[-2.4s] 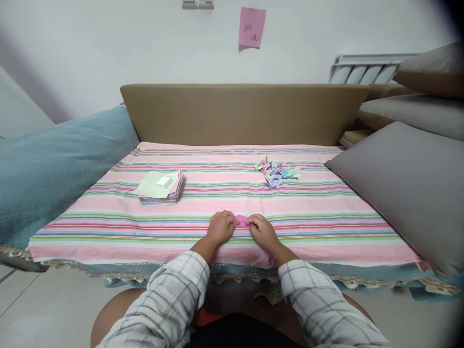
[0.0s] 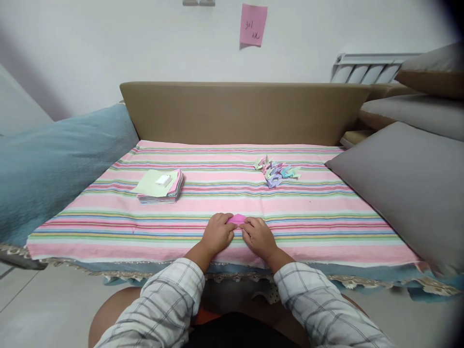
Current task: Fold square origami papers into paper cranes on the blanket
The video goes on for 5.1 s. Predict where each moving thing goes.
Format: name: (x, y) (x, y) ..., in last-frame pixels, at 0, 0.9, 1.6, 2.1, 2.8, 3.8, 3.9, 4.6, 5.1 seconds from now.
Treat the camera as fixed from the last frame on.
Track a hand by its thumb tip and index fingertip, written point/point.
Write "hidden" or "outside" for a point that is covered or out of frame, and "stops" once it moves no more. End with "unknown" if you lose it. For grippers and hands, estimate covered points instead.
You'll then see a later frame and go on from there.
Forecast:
left hand: (231, 230)/(238, 227) (225, 230)/(231, 227) (235, 241)/(243, 232) (235, 239)/(242, 225) (230, 235)/(239, 231) (235, 233)/(233, 233) (235, 232)/(233, 233) (233, 228)/(232, 232) (233, 227)/(232, 231)
right hand: (243, 230)/(239, 227) (244, 230)/(238, 227) (251, 224)/(246, 217) (250, 227)/(244, 225) (249, 230)/(242, 223) (242, 231)/(241, 231) (242, 230)/(242, 232) (241, 226)/(244, 232) (240, 225)/(243, 230)

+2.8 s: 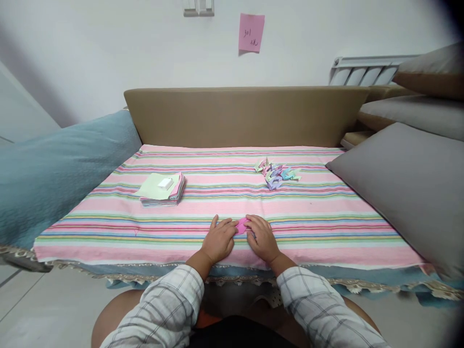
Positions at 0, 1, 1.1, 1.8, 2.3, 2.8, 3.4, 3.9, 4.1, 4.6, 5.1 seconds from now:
right hand: (250, 232)/(243, 225) (242, 232)/(242, 233) (243, 232)/(243, 233) (242, 228)/(245, 233) (241, 227)/(244, 232) (241, 227)/(245, 231) (247, 228)/(242, 227) (250, 236)/(239, 233) (252, 235)/(242, 233) (248, 239)/(239, 233) (247, 238)/(240, 234)

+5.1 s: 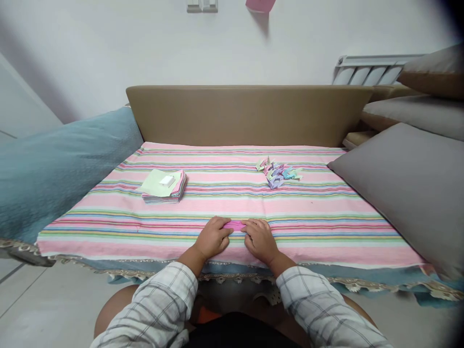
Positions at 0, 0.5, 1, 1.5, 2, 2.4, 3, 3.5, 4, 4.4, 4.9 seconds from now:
bright pink origami paper: (236, 225) (238, 226) (238, 225) (237, 225) (237, 227) (237, 226) (237, 226) (236, 225) (238, 225) (237, 225) (241, 213)
left hand: (225, 235)/(234, 232) (238, 223)/(237, 222) (237, 226)/(237, 224) (237, 226)/(235, 222) (236, 226)/(235, 226) (234, 230)/(236, 228) (233, 230)/(236, 232) (232, 230)/(234, 232) (236, 228)/(236, 228) (233, 224)/(234, 223) (237, 217)/(232, 215)
right hand: (248, 236)/(241, 232) (247, 235)/(240, 232) (241, 221)/(239, 219) (239, 222)/(239, 223) (241, 227)/(238, 227) (241, 228)/(239, 229) (244, 231)/(239, 229) (242, 230)/(240, 230) (241, 230)/(240, 229) (239, 227)/(238, 227) (245, 212)/(241, 214)

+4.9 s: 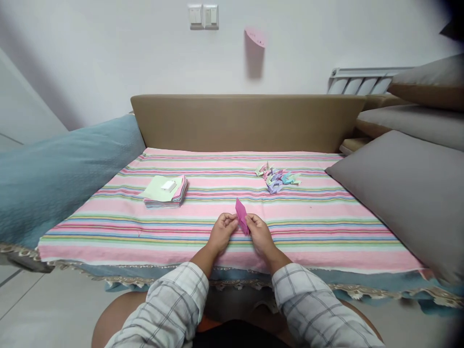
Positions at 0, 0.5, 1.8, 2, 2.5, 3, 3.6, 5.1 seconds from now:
bright pink origami paper: (241, 217) (239, 220) (240, 223) (240, 223) (240, 223) (239, 228) stops
left hand: (238, 221)/(233, 220) (240, 223)/(238, 223) (241, 224)/(236, 223) (240, 224)/(233, 222) (240, 223)/(232, 223) (236, 230)/(237, 230) (242, 234)/(240, 229) (241, 241)/(241, 239)
right hand: (246, 217)/(242, 219) (243, 221)/(240, 221) (243, 223)/(242, 224) (242, 224)/(241, 223) (241, 223)/(241, 222) (241, 228)/(242, 223) (244, 231)/(240, 229) (243, 235)/(241, 236)

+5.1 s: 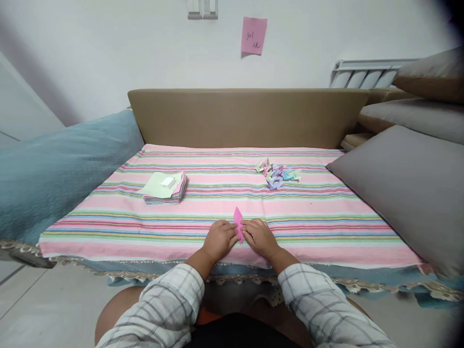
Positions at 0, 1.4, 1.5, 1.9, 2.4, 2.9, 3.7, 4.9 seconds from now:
left hand: (241, 237)/(241, 234) (230, 235)/(238, 229) (231, 234)/(238, 230) (236, 223)/(237, 227) (238, 224)/(237, 221) (237, 225)/(238, 223) (231, 228)/(235, 224) (239, 230)/(240, 229)
right hand: (243, 231)/(240, 231) (243, 228)/(239, 226) (242, 228)/(239, 226) (243, 228)/(238, 226) (245, 226)/(241, 221) (243, 227)/(241, 222) stops

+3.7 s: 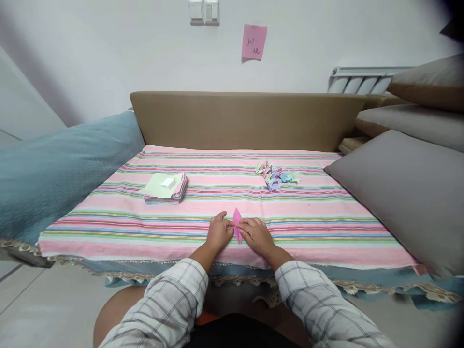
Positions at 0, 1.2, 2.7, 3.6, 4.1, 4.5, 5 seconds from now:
right hand: (240, 230)/(235, 225) (240, 229)/(237, 224) (240, 230)/(237, 226) (242, 235)/(236, 233) (243, 236)/(236, 236) (245, 241)/(235, 241) (243, 228)/(238, 223)

